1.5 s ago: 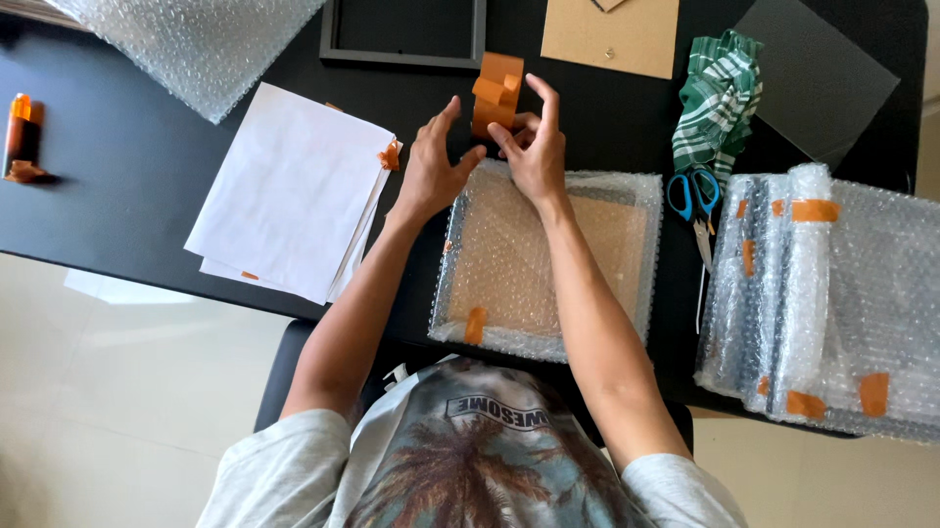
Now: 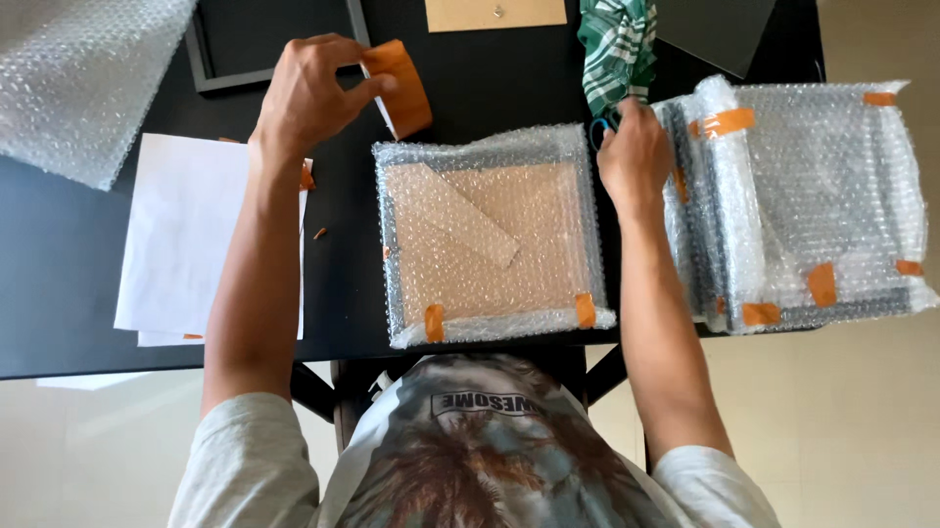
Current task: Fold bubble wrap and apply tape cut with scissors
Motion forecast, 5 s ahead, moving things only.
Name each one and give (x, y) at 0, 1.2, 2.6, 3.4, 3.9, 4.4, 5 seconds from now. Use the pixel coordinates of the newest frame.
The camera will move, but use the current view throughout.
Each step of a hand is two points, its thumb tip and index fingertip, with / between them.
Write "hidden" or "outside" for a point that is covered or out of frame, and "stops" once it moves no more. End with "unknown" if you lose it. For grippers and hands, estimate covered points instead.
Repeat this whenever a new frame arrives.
orange tape roll: (398, 91) (396, 99) (410, 116) (411, 113) (414, 115) (403, 96) (384, 67)
blue-handled scissors: (604, 138) (482, 58) (473, 67) (499, 50) (503, 106) stops
piece of orange tape: hidden hidden hidden (392, 63) (389, 65) (412, 52) (418, 157)
left hand: (391, 78)/(369, 62) (363, 51)/(352, 57) (382, 50)/(375, 55) (386, 84)/(383, 60) (364, 83)/(390, 57) (362, 74)/(348, 26) (402, 182)/(396, 165)
right hand: (610, 131)/(621, 108) (541, 32)/(507, 10) (527, 44)/(500, 41) (529, 61)/(500, 38) (399, 65)/(408, 51) (437, 87)/(450, 43) (447, 169)/(435, 153)

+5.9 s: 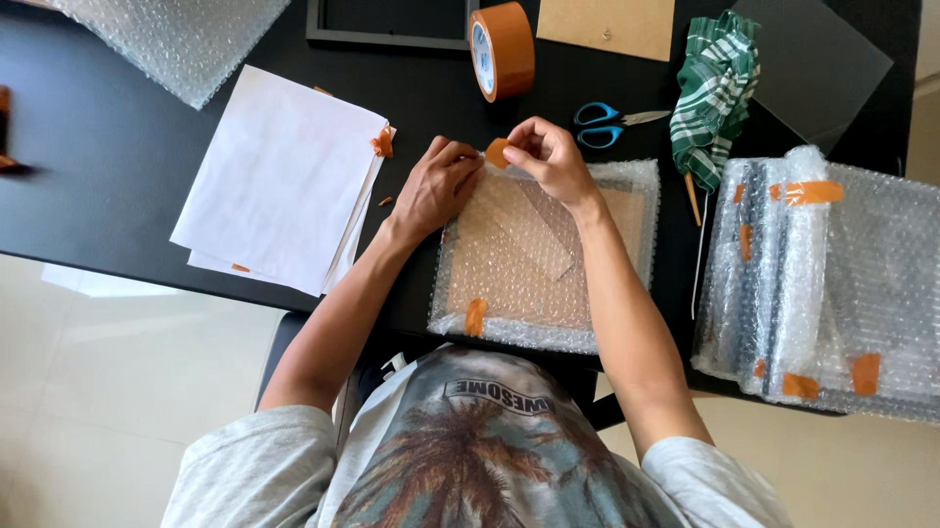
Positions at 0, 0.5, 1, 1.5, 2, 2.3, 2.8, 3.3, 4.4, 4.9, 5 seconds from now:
orange tape roll: (502, 51) (502, 51) (502, 51) (502, 51) (502, 51) (502, 51) (502, 75) (536, 104) (534, 103) (519, 96) (521, 99)
piece of orange tape: (498, 151) (487, 169) stops
left hand: (482, 175)/(482, 166) (479, 174)/(479, 168) (479, 174)/(478, 166) (472, 182)/(483, 173) (481, 184)/(484, 166) (486, 177)/(488, 158) (504, 124)/(486, 91) (526, 175)/(511, 137) (549, 136)/(531, 117) (532, 110)/(497, 75) (533, 103)/(493, 34)
right hand: (502, 152)/(506, 141) (491, 165)/(488, 144) (493, 156)/(504, 145) (495, 177)/(511, 153) (497, 160)/(511, 157) (513, 111)/(542, 83) (511, 121)/(513, 116) (580, 138)/(599, 66) (581, 84)/(578, 87) (557, 46)/(548, 45) (558, 46)/(549, 45)

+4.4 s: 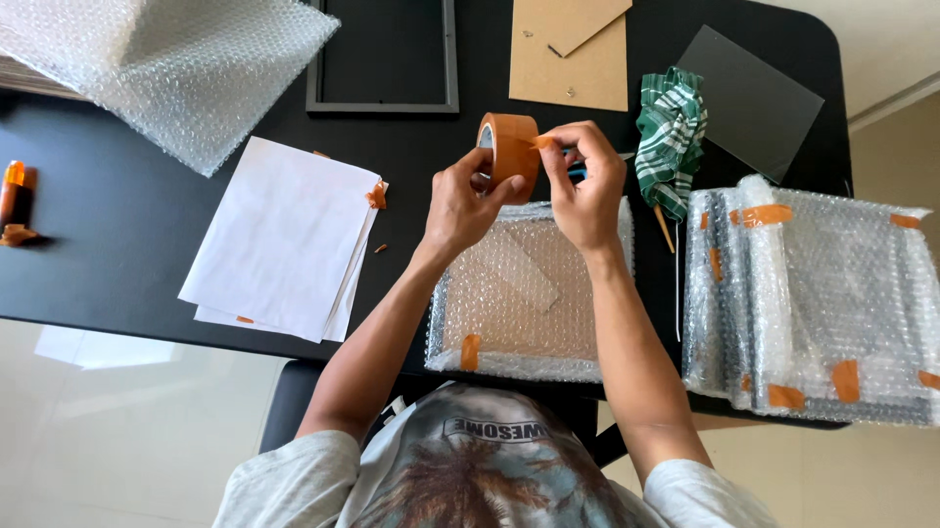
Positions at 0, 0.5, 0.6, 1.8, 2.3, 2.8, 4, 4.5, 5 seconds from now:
orange tape roll: (508, 155) (496, 150) (498, 152) (510, 169) (512, 167) (511, 170) (513, 175) (515, 180) (514, 165)
blue-handled scissors: (579, 166) (579, 166) (579, 166) (612, 129) (604, 180) (568, 154) (642, 180) stops
piece of orange tape: hidden hidden hidden hidden hidden hidden (530, 127) (535, 142) (568, 149)
left hand: (524, 182)/(507, 167) (509, 162)/(476, 134) (509, 155)/(469, 101) (539, 106)/(525, 124) (537, 100)/(534, 126) (533, 100)/(530, 123) (533, 90)/(534, 135) (546, 107)/(546, 139) (535, 161)/(527, 117)
right hand: (545, 138)/(543, 140) (524, 108)/(517, 108) (525, 108)/(517, 108) (600, 154)/(608, 133) (588, 211)/(591, 169) (558, 186)/(556, 135) (581, 161)/(593, 132) (541, 123)/(545, 120) (652, 106)/(680, 80)

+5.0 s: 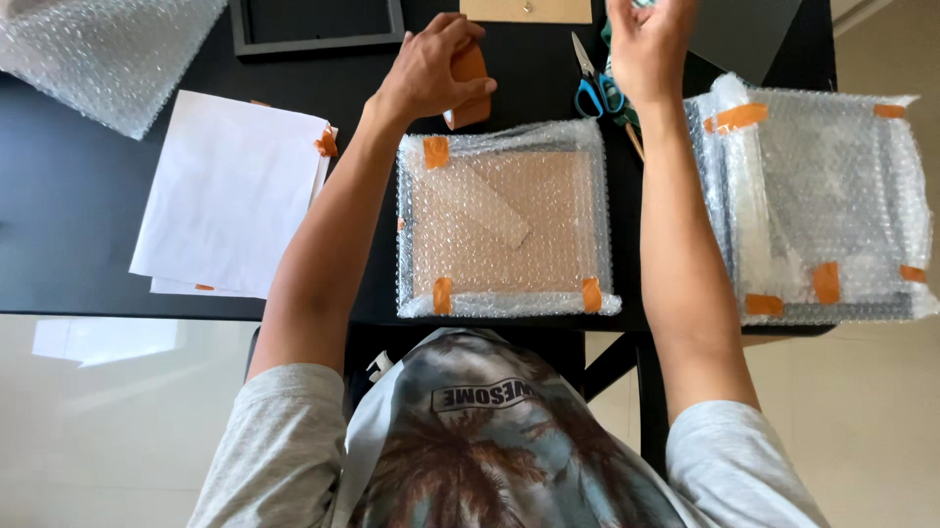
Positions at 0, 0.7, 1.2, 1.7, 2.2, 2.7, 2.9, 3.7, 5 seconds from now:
piece of orange tape: (525, 62) (570, 71) (579, 82) (573, 113) (576, 115) (566, 130) (561, 133) (558, 131) (623, 9)
left hand: (491, 83)/(477, 32) (550, 146)/(545, 119) (548, 160)/(547, 147) (554, 175)/(550, 141) (555, 168)/(552, 144) (552, 116)/(538, 133) (550, 114)/(535, 138) (544, 121)/(538, 133) (556, 167)/(549, 151)
right hand: outside (571, 145)/(573, 63) (578, 145)/(588, 86) (583, 131)/(571, 113) (574, 122)/(573, 114) (564, 146)/(561, 128) (564, 140)/(560, 123) (565, 129)/(558, 128) (633, 7)/(619, 41)

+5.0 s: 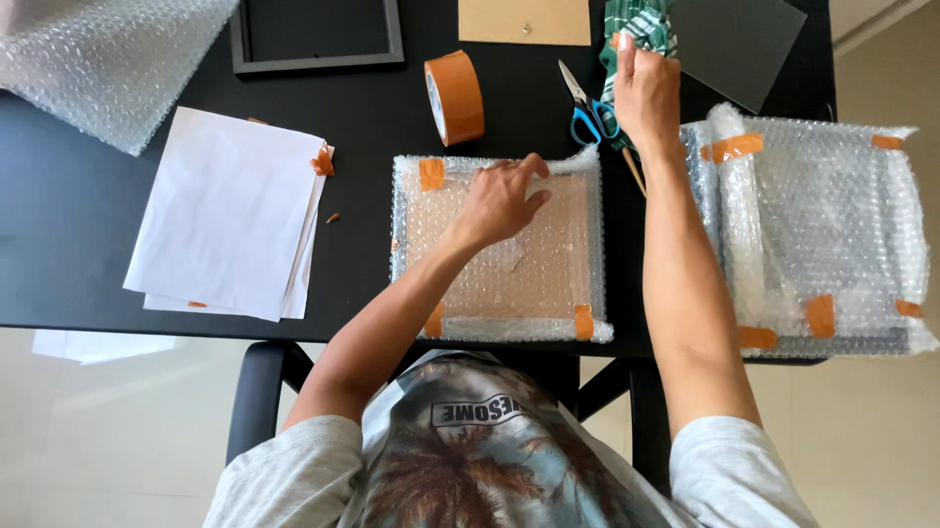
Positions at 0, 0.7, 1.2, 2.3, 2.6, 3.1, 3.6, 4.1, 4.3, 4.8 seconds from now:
piece of orange tape: (615, 41) (594, 109) stops
left hand: (548, 192)/(541, 175) (467, 141)/(458, 123) (402, 106)/(444, 62) (452, 66)/(455, 71) (465, 73)/(463, 63) (439, 75)/(445, 72) (454, 54)/(453, 62) (442, 63)/(449, 44) (448, 94)/(455, 46) (420, 89)/(457, 33)
right hand: (626, 38)/(613, 69) (479, 97)/(486, 70) (468, 132)/(484, 74) (475, 112)/(488, 60) (474, 111)/(487, 58) (463, 110)/(473, 58) (457, 117)/(471, 64) (458, 101)/(466, 78) (470, 96)/(470, 87) (474, 80)/(476, 79)

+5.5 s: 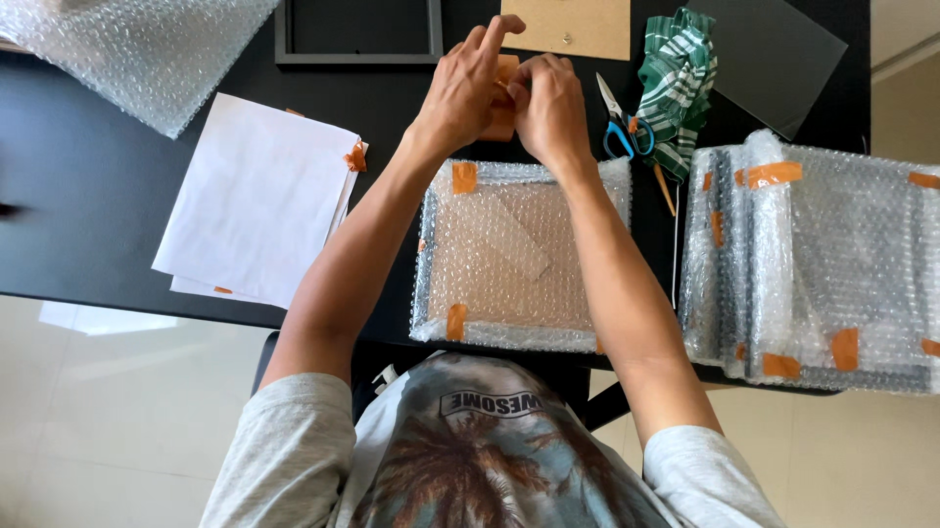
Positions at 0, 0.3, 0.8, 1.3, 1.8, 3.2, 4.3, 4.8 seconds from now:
right hand: (516, 84)/(520, 88) (512, 82)/(520, 85) (512, 82)/(519, 84) (511, 82)/(515, 85) (513, 75)/(519, 78) (633, 135)/(647, 113) (658, 85)/(661, 87) (638, 76)/(639, 97)

